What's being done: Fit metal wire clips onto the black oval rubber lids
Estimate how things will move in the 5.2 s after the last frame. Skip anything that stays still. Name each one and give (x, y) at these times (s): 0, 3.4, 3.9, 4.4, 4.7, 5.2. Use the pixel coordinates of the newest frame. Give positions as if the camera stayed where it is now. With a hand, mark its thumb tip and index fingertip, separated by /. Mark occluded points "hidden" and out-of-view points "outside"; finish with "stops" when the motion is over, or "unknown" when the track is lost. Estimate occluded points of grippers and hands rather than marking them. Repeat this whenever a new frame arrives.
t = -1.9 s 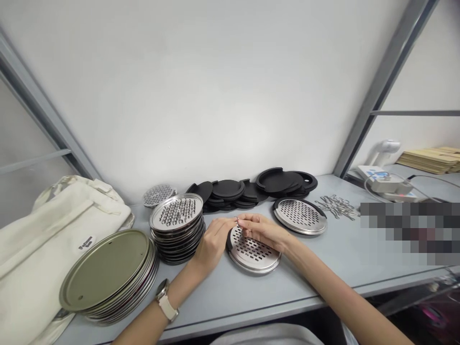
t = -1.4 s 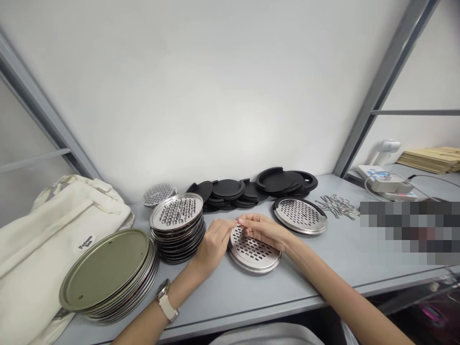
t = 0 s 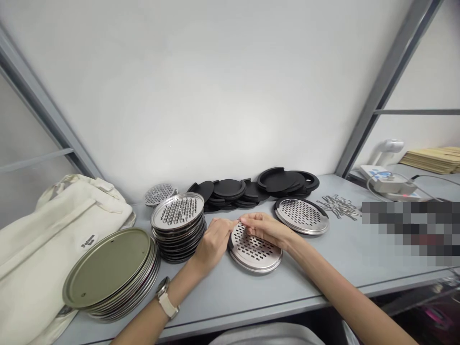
black lid with perforated metal plate: (256, 247) (255, 240) (263, 233) (259, 247) (247, 246) (251, 247)
small metal wire clip: (239, 220) hidden hidden hidden (276, 212) (273, 223)
right hand: (244, 220)/(241, 223) (256, 267)/(250, 251) (278, 208)/(293, 220) (275, 215)/(285, 227) (283, 215)/(276, 218) (278, 220)/(270, 219)

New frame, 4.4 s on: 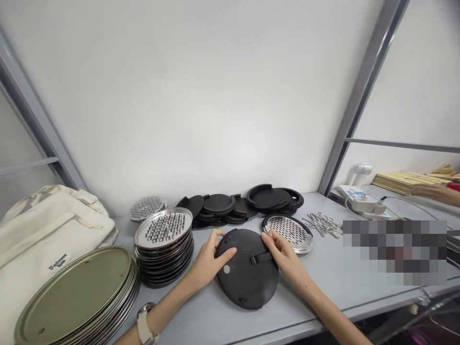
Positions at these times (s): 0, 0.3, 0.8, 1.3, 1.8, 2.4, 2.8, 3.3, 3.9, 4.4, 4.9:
black lid with perforated metal plate: (247, 268) (235, 268) (239, 269) (236, 269) (236, 269) (236, 269) (236, 269) (236, 269) (234, 270) (228, 273) (225, 280)
small metal wire clip: hidden (265, 231) (262, 242) (250, 234) (246, 226) (246, 227) (248, 230) (248, 230) (248, 229) (249, 230) (236, 248)
left hand: (234, 247)/(229, 239) (222, 237)/(219, 239) (221, 246)/(223, 244) (225, 242)/(226, 245) (229, 246)/(226, 249) (228, 247)/(229, 247) (233, 263)/(246, 251) (232, 253)/(241, 254) (242, 280)/(239, 240) (239, 270)/(233, 242) (239, 255)/(240, 248)
right hand: (264, 234)/(273, 247) (271, 234)/(265, 238) (266, 239)/(258, 238) (261, 244)/(262, 224) (255, 228)/(247, 230) (248, 224)/(247, 227) (249, 218)/(249, 227) (248, 220)/(248, 230) (248, 221)/(248, 228) (247, 222)/(251, 232) (241, 251)/(237, 257)

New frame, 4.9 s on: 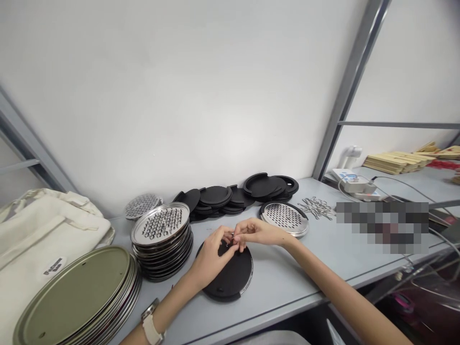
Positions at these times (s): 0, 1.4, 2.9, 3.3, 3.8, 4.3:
left hand: (237, 244)/(237, 236) (230, 237)/(232, 238) (228, 235)/(229, 235) (227, 234)/(227, 235) (235, 253)/(236, 248) (234, 252)/(236, 250)
right hand: (238, 240)/(235, 245) (234, 231)/(231, 232) (233, 235)/(231, 234) (234, 239)/(231, 235) (242, 236)/(251, 240) (244, 242)/(255, 243)

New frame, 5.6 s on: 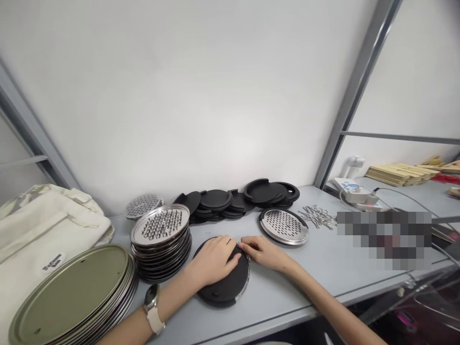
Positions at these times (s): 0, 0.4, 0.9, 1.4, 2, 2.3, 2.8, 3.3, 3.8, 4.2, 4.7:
left hand: (239, 255)/(236, 253) (237, 255)/(231, 256) (239, 254)/(231, 258) (238, 254)/(230, 258) (237, 254)/(231, 258) (237, 254)/(230, 258) (237, 253)/(231, 256) (237, 254)/(231, 257) (237, 256)/(231, 257) (238, 258)/(232, 260) (238, 259)/(230, 261)
right hand: (241, 244)/(254, 253) (240, 244)/(252, 255) (240, 245)/(249, 257) (239, 245)/(245, 259) (238, 246)/(242, 259) (239, 247)/(245, 259) (242, 248)/(251, 257) (244, 252)/(253, 257) (243, 246)/(251, 252) (241, 248)/(248, 256) (241, 249)/(250, 261)

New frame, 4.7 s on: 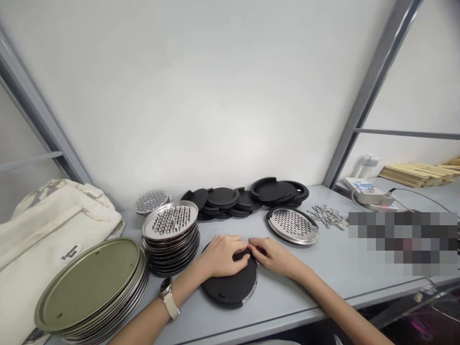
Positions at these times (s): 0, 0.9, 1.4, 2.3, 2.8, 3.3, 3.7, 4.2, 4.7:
right hand: (250, 247)/(259, 258) (250, 245)/(251, 253) (253, 248)/(250, 253) (251, 247)/(253, 255) (250, 245)/(254, 256) (250, 245)/(251, 255) (250, 246)/(253, 256) (252, 244)/(255, 254) (252, 246)/(258, 256)

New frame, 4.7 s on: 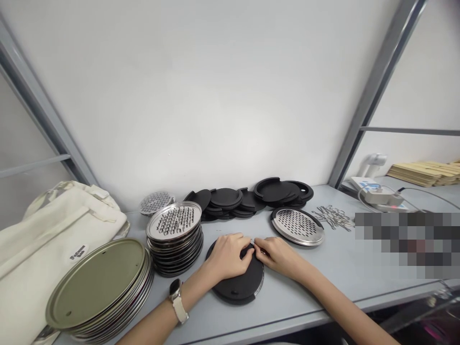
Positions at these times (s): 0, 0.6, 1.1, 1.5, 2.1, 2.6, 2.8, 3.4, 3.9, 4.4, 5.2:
left hand: (251, 250)/(246, 253) (247, 246)/(242, 250) (250, 252)/(250, 247) (251, 252)/(255, 245) (251, 252)/(253, 246) (251, 252)/(252, 248) (251, 252)/(251, 250) (250, 252)/(251, 250) (251, 252)/(253, 247) (250, 252)/(251, 246) (251, 252)/(252, 250)
right hand: (256, 247)/(262, 257) (256, 244)/(260, 253) (256, 247)/(257, 254) (257, 248)/(253, 248) (256, 247)/(256, 252) stops

